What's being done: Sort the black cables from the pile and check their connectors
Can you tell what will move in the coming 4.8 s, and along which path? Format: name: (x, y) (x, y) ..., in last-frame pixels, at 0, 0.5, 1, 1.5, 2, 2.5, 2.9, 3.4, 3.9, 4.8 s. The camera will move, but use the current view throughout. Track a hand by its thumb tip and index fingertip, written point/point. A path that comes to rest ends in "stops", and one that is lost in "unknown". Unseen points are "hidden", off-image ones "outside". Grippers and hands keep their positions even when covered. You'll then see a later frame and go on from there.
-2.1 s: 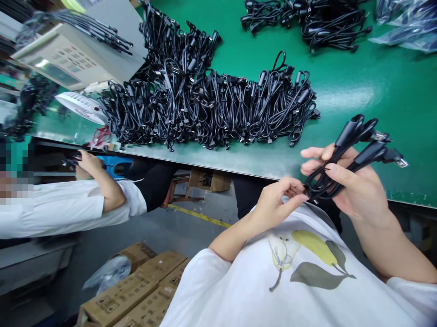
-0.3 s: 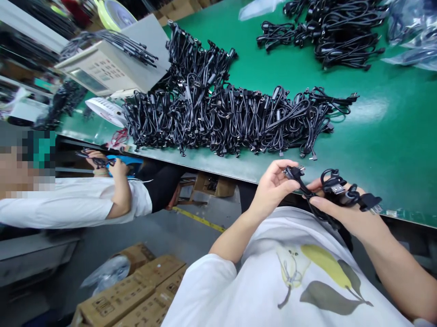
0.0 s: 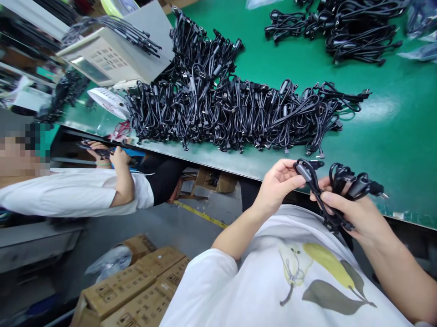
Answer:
bunch of black cables: (345, 193) (347, 193) (329, 213) (335, 214) (323, 206) (329, 195) (348, 176) (367, 183) (425, 182) (395, 182)
left hand: (308, 178)/(299, 167) (306, 176)/(301, 166) (301, 186)/(303, 161) (300, 192)/(307, 159) (299, 188)/(309, 174) (313, 170)/(318, 163) (319, 214)/(312, 207) (323, 216)/(312, 208) (336, 190)/(335, 185) (406, 151)/(369, 147)
right hand: (318, 193)/(314, 188) (316, 192)/(315, 188) (327, 201)/(321, 189) (328, 203)/(323, 190) (328, 202)/(312, 182) (311, 193)/(305, 192) (335, 169)/(333, 162) (346, 180)/(344, 168) (399, 172)/(395, 156) (357, 180)/(374, 165)

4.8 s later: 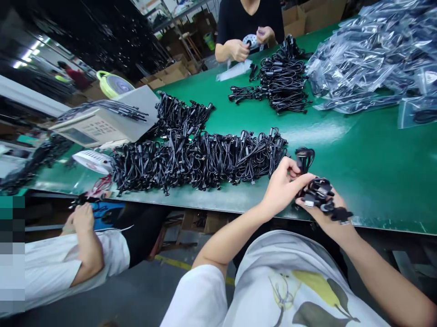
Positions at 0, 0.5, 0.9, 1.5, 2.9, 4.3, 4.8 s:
bunch of black cables: (321, 195) (296, 219) (295, 213) (293, 204) (291, 226) (303, 200) (309, 201)
left hand: (312, 174)/(297, 174) (264, 202)/(273, 179) (261, 197)/(258, 195) (260, 194)/(273, 185) (263, 220)/(274, 198) (284, 235)/(281, 227) (279, 230)/(284, 227)
right hand: (298, 199)/(308, 185) (289, 228)/(281, 205) unknown

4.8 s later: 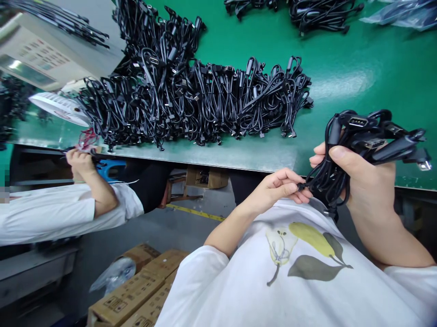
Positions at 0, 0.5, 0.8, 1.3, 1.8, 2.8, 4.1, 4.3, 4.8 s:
bunch of black cables: (350, 153) (352, 155) (346, 155) (332, 145) (331, 142) (326, 142) (240, 3) outside (247, 9)
left hand: (300, 186)/(301, 184) (297, 182)/(297, 184) (293, 181)/(298, 184) (301, 176)/(295, 171) (299, 172)/(295, 169) (266, 151)/(268, 151) (242, 137)/(247, 111) (259, 151)/(265, 142) (267, 123)/(269, 103)
right hand: (326, 146)/(327, 145) (322, 156)/(327, 150) (320, 159)/(325, 153) (321, 135)/(317, 131) (321, 129)/(322, 119) (318, 120)/(317, 113) (239, 27)/outside (247, 19)/outside (286, 112)/(299, 100)

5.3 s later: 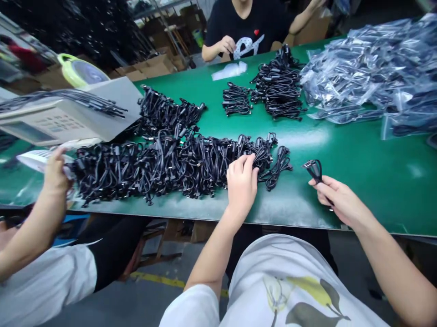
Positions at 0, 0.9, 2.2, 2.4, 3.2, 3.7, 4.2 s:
bunch of black cables: (317, 177) (277, 208) (291, 198) (295, 194) (325, 200) (330, 203) (316, 207)
folded black cable: (279, 167) (279, 167) (279, 167) (279, 167) (279, 167) (284, 161) (290, 205)
left hand: (258, 169)/(258, 159) (274, 200)/(275, 201) (279, 221)/(275, 213) (286, 229)/(286, 229) (277, 207)/(281, 201) (280, 161)/(284, 153) (290, 209)/(277, 198)
right hand: (316, 183)/(310, 185) (273, 215)/(273, 222) (285, 192)/(281, 198) (288, 190)/(285, 193) (304, 191)/(306, 190) (310, 195)/(306, 194) (291, 207)/(287, 205)

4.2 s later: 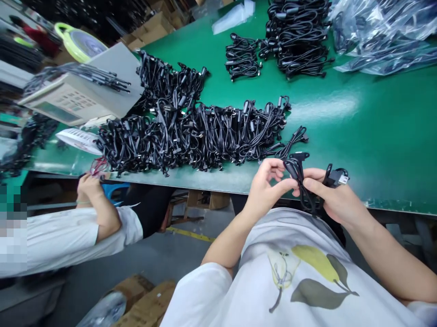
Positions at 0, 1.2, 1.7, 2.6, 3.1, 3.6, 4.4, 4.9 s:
bunch of black cables: (333, 182) (305, 213) (315, 197) (334, 173) (353, 180) (361, 179) (334, 172) (306, 166)
folded black cable: (300, 179) (284, 189) (289, 202) hidden hidden hidden hidden hidden
folded black cable: (292, 143) (292, 143) (292, 143) (292, 143) (292, 143) (295, 138) (287, 163) (287, 163)
left hand: (300, 182)/(286, 171) (281, 191)/(283, 172) (283, 187)/(292, 164) (297, 208)/(293, 201) (304, 206)/(298, 198) (300, 159)/(298, 143) (275, 150)/(271, 143) (248, 127)/(250, 116)
right hand: (301, 180)/(297, 179) (294, 199)/(291, 186) (287, 203)/(283, 192) (316, 172)/(319, 170) (321, 188)/(327, 179) (329, 177)/(334, 175) (312, 169)/(311, 171) (307, 161)/(298, 160)

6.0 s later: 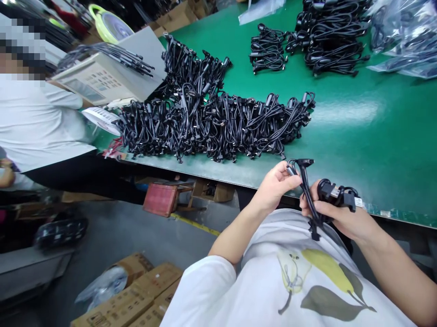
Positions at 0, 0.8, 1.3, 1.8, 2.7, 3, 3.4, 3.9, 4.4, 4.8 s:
bunch of black cables: (335, 198) (332, 196) (333, 197) (332, 203) (351, 171) (356, 173) (357, 173) (359, 172) (332, 185) (328, 199)
folded black cable: (307, 193) (314, 189) (313, 191) (308, 202) hidden hidden hidden hidden hidden hidden
folded black cable: hidden hidden hidden hidden hidden hidden hidden hidden (304, 167) (298, 192)
left hand: (306, 178)/(296, 175) (302, 181)/(300, 175) (297, 177)/(295, 174) (292, 171)/(299, 172) (319, 212)/(330, 221) (317, 211)/(332, 219) (319, 210)/(323, 212) (264, 119)/(266, 112) (314, 176)/(310, 172) (290, 170)/(294, 168)
right hand: (314, 204)/(316, 203) (315, 196)/(319, 198) (312, 195)/(317, 197) (304, 206)/(313, 209) (327, 168)/(331, 168) (329, 173)/(336, 173) (334, 171)/(335, 164) (340, 169)/(346, 168) (307, 192)/(305, 174) (310, 206)/(301, 204)

